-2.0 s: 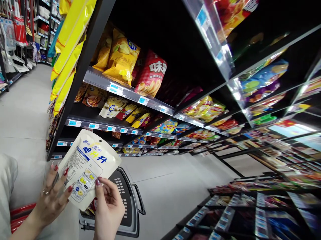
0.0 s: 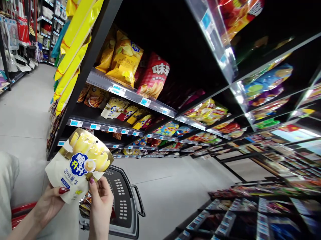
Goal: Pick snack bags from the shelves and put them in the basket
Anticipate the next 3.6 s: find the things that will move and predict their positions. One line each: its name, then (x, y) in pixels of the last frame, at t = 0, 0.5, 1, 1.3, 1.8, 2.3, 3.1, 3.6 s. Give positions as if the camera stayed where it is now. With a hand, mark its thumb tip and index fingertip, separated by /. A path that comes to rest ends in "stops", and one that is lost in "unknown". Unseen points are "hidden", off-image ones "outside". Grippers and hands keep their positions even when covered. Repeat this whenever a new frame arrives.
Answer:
white and gold fries pouch: (79, 167) (80, 167) (84, 175) (85, 175) stops
left hand: (63, 184)/(67, 167) (65, 187)/(68, 167) (65, 191)/(71, 183) (66, 194)/(75, 190) (66, 193)/(75, 191) (73, 201)/(64, 169) (75, 195)/(77, 182) (75, 195)/(76, 183)
right hand: (91, 176)/(90, 174) (92, 178)/(90, 178) (100, 201)/(94, 171) (90, 188)/(92, 177) (90, 188)/(92, 177) (100, 180)/(100, 172) (97, 179)/(96, 173) (104, 175)/(101, 169)

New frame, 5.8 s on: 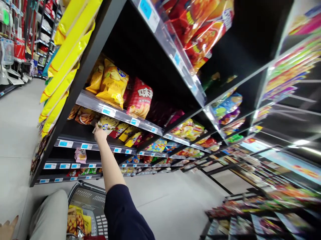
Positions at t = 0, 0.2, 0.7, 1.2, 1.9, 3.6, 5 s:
white and gold fries pouch: (107, 125) (108, 124) (104, 136) (60, 209) (61, 213) (69, 225) (61, 201)
right hand: (95, 131)/(97, 125) (93, 126)/(96, 124) (107, 140)/(108, 141) (74, 213)/(76, 215) (75, 233)/(81, 214) outside/(79, 211) (71, 233)/(70, 229)

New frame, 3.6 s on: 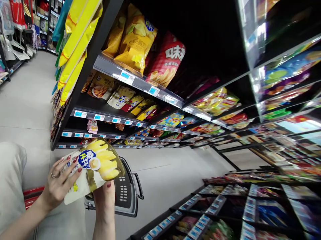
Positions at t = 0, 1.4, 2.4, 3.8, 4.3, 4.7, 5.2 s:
white and gold fries pouch: (91, 168) (83, 156) (88, 163) hidden (93, 191) stops
left hand: (72, 177)/(80, 169) (73, 172)/(73, 154) (79, 178)/(82, 162) (51, 179)/(57, 167) unknown
right hand: (107, 176)/(100, 158) (96, 168)/(94, 168) (118, 164)/(122, 152) unknown

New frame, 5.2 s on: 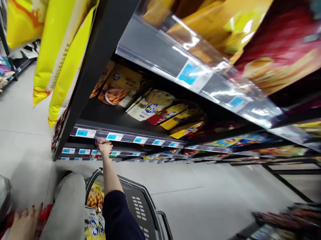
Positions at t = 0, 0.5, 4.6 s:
yellow potato chip bag: (216, 23) (216, 23) outside

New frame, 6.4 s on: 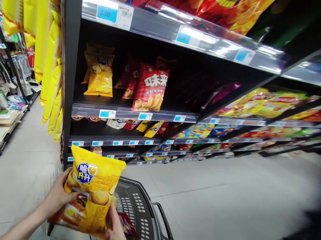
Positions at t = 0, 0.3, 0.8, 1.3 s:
right hand: (112, 228)/(101, 192) (92, 221)/(95, 191) (91, 216)/(96, 188) (92, 216)/(96, 189)

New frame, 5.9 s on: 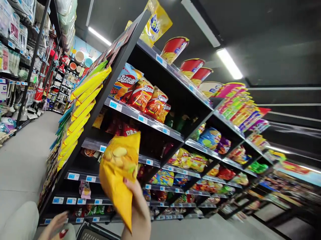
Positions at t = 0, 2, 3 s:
yellow potato chip bag: (120, 175) (88, 231) (88, 229)
right hand: (122, 176)/(119, 165) outside/(91, 228) outside/(91, 231)

